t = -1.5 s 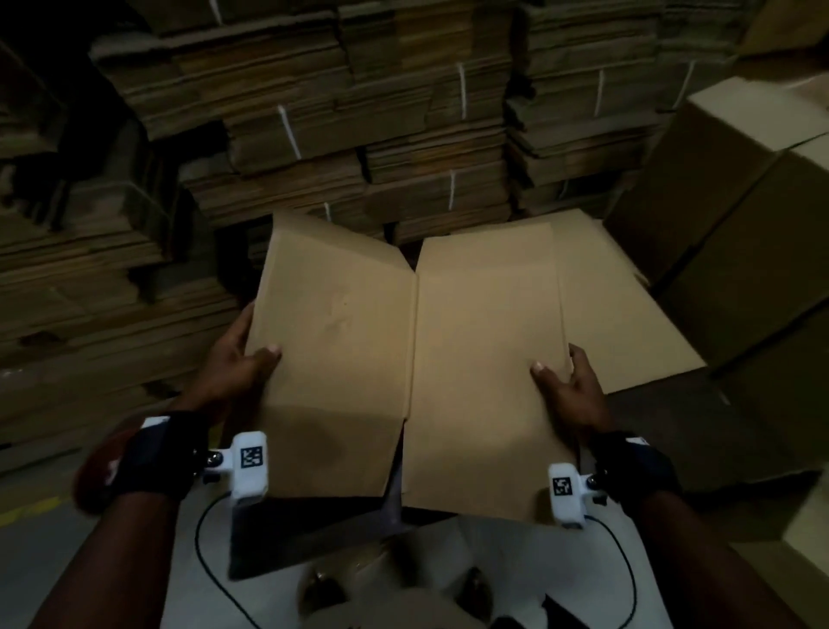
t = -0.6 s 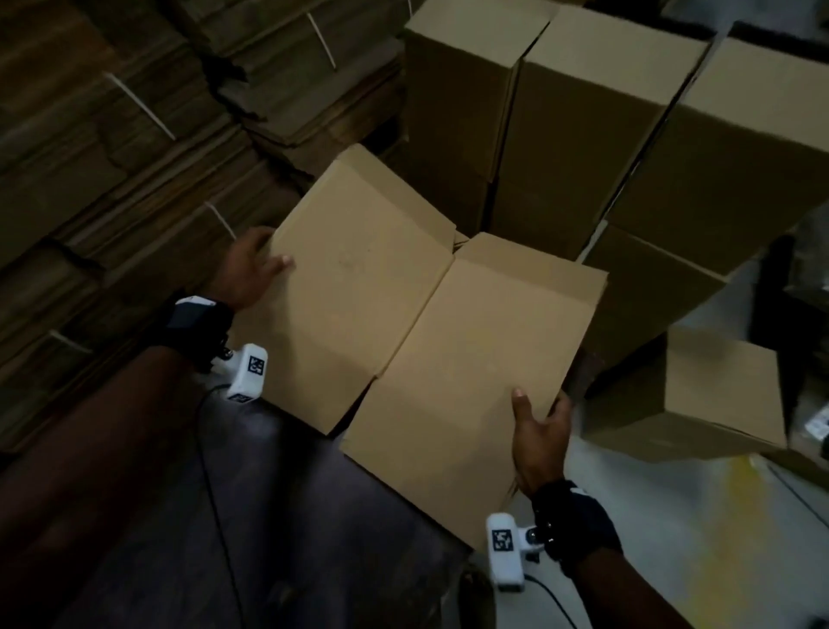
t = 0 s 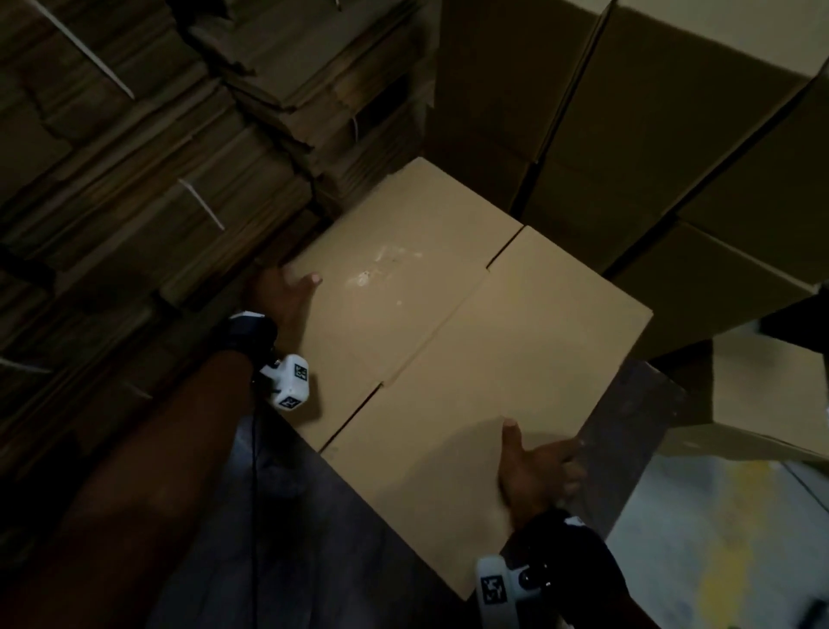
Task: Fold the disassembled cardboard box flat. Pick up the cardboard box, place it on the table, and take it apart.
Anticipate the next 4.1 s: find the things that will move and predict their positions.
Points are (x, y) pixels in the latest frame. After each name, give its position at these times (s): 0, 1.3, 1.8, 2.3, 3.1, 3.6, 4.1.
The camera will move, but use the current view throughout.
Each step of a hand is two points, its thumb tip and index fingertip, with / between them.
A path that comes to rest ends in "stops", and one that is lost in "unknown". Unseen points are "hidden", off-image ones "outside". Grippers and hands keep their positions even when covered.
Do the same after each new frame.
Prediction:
brown cardboard box: (758, 402) (758, 402) (758, 402) (758, 402) (752, 387) outside outside
left hand: (322, 274)/(298, 274) (563, 458)/(536, 434) outside outside (738, 395)/(709, 385) outside/(820, 367) outside
right hand: (515, 418)/(586, 445) (642, 470)/(658, 450) outside outside (805, 412)/(828, 405) outside outside

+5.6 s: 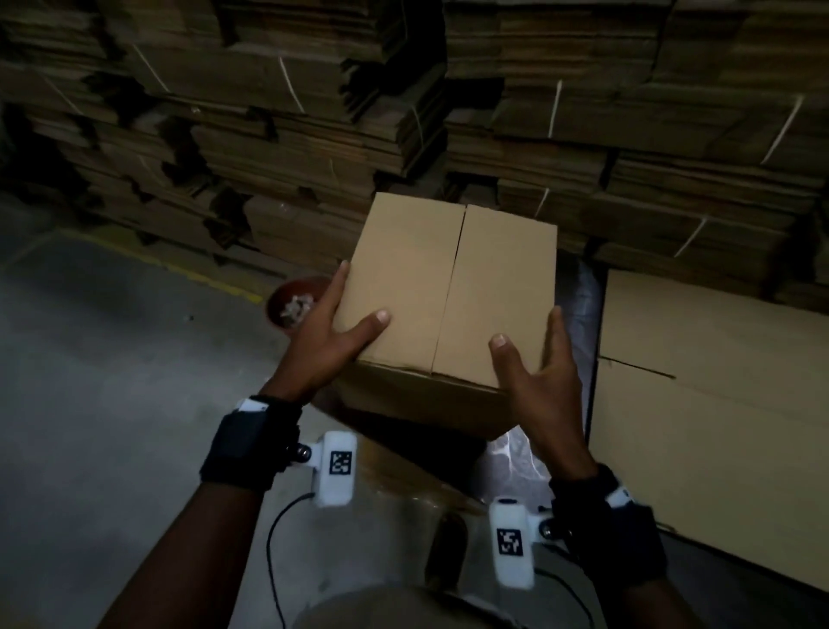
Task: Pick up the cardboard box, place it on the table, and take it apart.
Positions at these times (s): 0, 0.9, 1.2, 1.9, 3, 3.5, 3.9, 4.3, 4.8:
brown cardboard box: (449, 305) (463, 236) (458, 231) (463, 236) (461, 243) (450, 234) (452, 228) (464, 243) (493, 225)
left hand: (385, 309)/(343, 260) (403, 240)/(393, 182) (390, 200)/(389, 191) (393, 213)/(371, 220) (447, 221)/(460, 229) (429, 155)/(449, 173) (387, 102)/(363, 134) (393, 259)/(393, 204) (436, 246)/(413, 204)

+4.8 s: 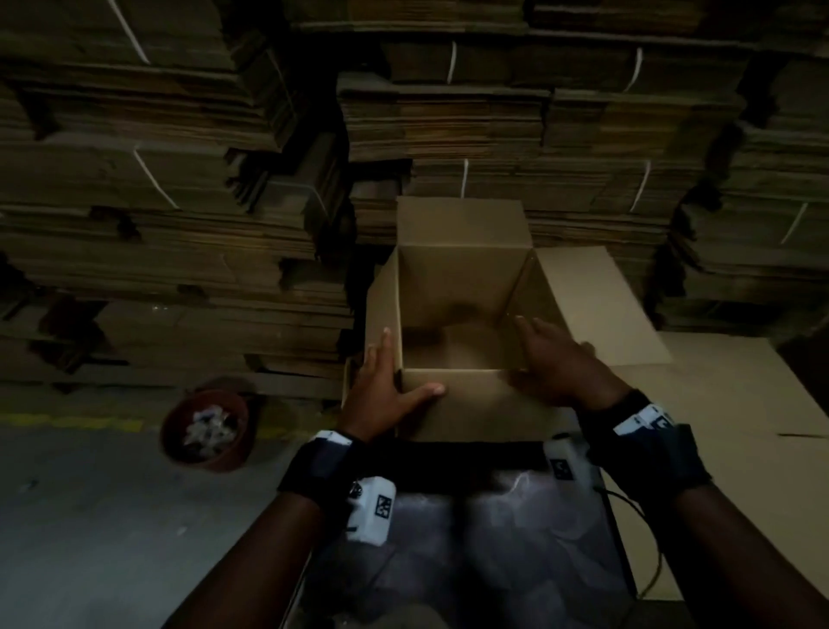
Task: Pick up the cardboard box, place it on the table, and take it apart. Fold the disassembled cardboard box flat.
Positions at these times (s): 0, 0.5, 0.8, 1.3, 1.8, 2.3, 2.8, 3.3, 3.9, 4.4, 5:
brown cardboard box: (473, 331) (477, 323) (481, 312) (446, 344) (457, 339) (453, 352) (472, 314) (479, 354) (462, 379) stops
strip of clear packing tape: hidden hidden hidden hidden (423, 388) (423, 388) (423, 388) (423, 388) (423, 388) (466, 326) (477, 309)
left hand: (443, 387)/(385, 328) (366, 391)/(293, 373) (423, 371)/(409, 377) (390, 343)/(348, 297) (411, 336)/(360, 323) (367, 334)/(368, 354) (376, 296)/(362, 260) (388, 289)/(380, 254) (395, 330)/(390, 315) (465, 410)/(461, 373) (427, 297)/(437, 305)
right hand: (503, 372)/(516, 315) (399, 371)/(422, 382) (436, 343)/(459, 355) (533, 297)/(536, 318) (527, 354)/(553, 326) (537, 388)/(516, 382) (579, 337)/(592, 306) (593, 304)/(589, 280) (529, 336)/(552, 314) stops

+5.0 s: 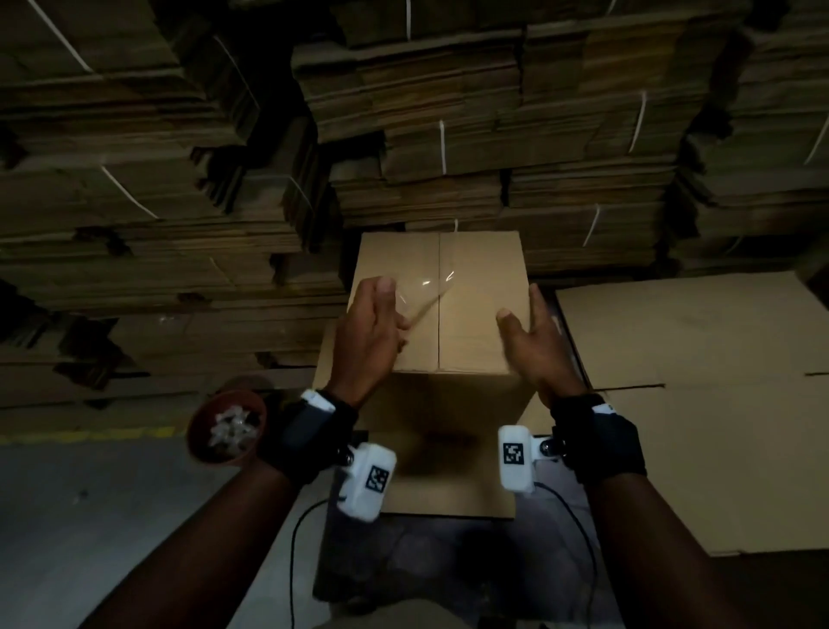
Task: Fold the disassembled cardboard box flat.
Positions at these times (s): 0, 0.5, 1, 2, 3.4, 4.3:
brown cardboard box: (440, 357) (438, 358) (437, 360) (441, 373) (472, 359) (472, 359)
strip of clear packing tape: (430, 288) (439, 287) (440, 250) (447, 224) hidden (103, 424)
left hand: (387, 280)/(402, 286) (464, 342)/(460, 307) (458, 257)/(447, 247) (457, 226)/(438, 241) (225, 377)/(247, 414) (127, 432)/(134, 417)
right hand: (504, 307)/(535, 280) (502, 308)/(533, 280) (503, 307)/(531, 281) (503, 307)/(530, 281) (360, 363)/(381, 334) (163, 402)/(176, 392)

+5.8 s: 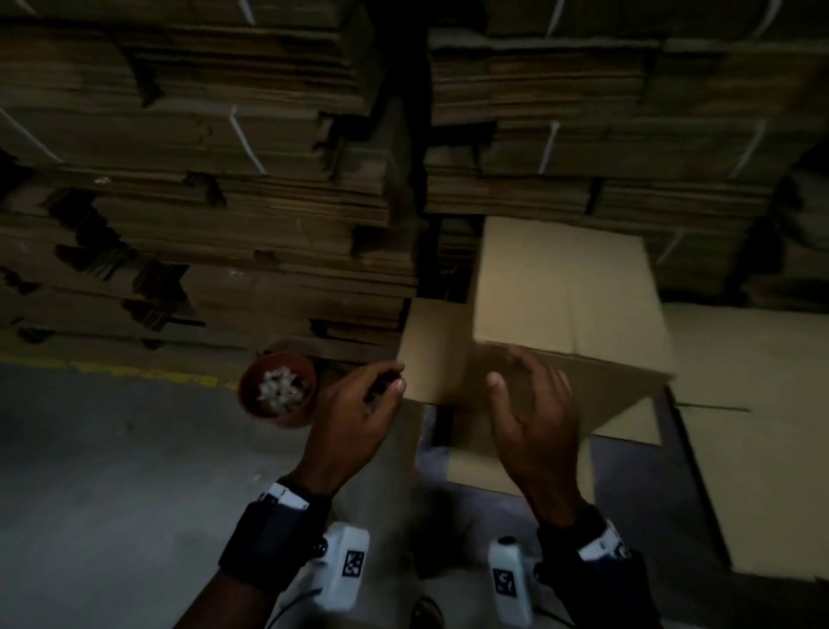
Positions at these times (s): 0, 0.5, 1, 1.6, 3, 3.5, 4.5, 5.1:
brown cardboard box: (551, 344) (535, 347) (531, 343) (504, 341) (519, 335) (522, 328) (534, 322) (573, 310)
left hand: (400, 383)/(405, 368) (540, 354)/(524, 310) (510, 308)/(500, 274) (506, 318)/(450, 307) (604, 296)/(582, 309) (579, 210)/(551, 238) (549, 370)/(488, 299) (495, 388)/(420, 375)
right hand: (496, 377)/(507, 352) (584, 357)/(622, 316) (686, 319)/(702, 285) (656, 299)/(653, 287) (610, 329)/(591, 314) (616, 293)/(611, 290) (648, 372)/(668, 303) (514, 349)/(526, 361)

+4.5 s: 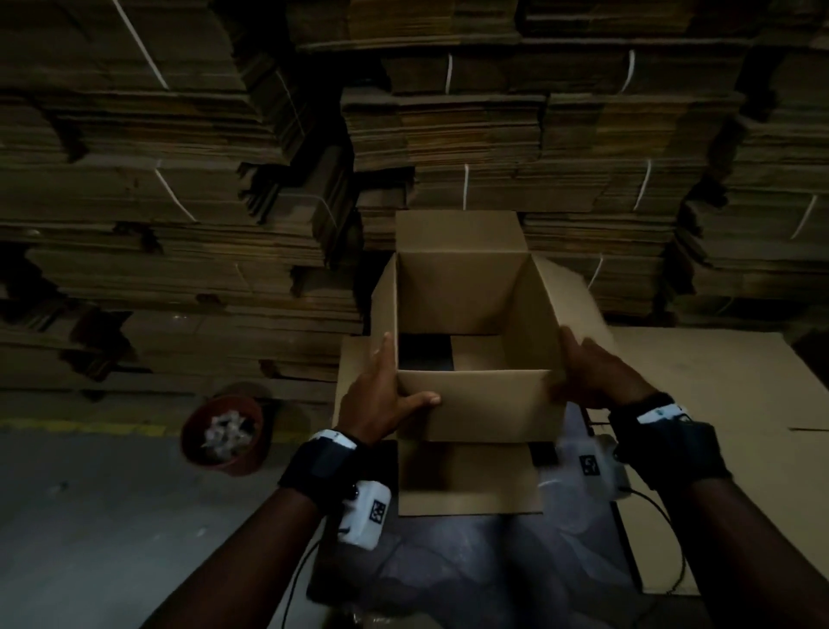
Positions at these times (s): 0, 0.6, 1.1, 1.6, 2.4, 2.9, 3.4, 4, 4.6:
brown cardboard box: (470, 350) (473, 344) (440, 380) (448, 397) (386, 400) (358, 435) (351, 433) (447, 414) (767, 488)
left hand: (440, 397)/(387, 331) (388, 418)/(325, 410) (444, 369)/(408, 328) (381, 346)/(355, 320) (268, 367)/(274, 342) (240, 439)/(243, 409) (240, 431)/(243, 413) (320, 375)/(321, 349) (637, 357)/(656, 328)
right hand: (537, 394)/(555, 326) (400, 378)/(409, 389) (478, 316)/(481, 337) (527, 320)/(514, 329) (384, 389)/(407, 358) (409, 453)/(436, 424) (464, 429)/(479, 440) (587, 455)/(597, 431) outside

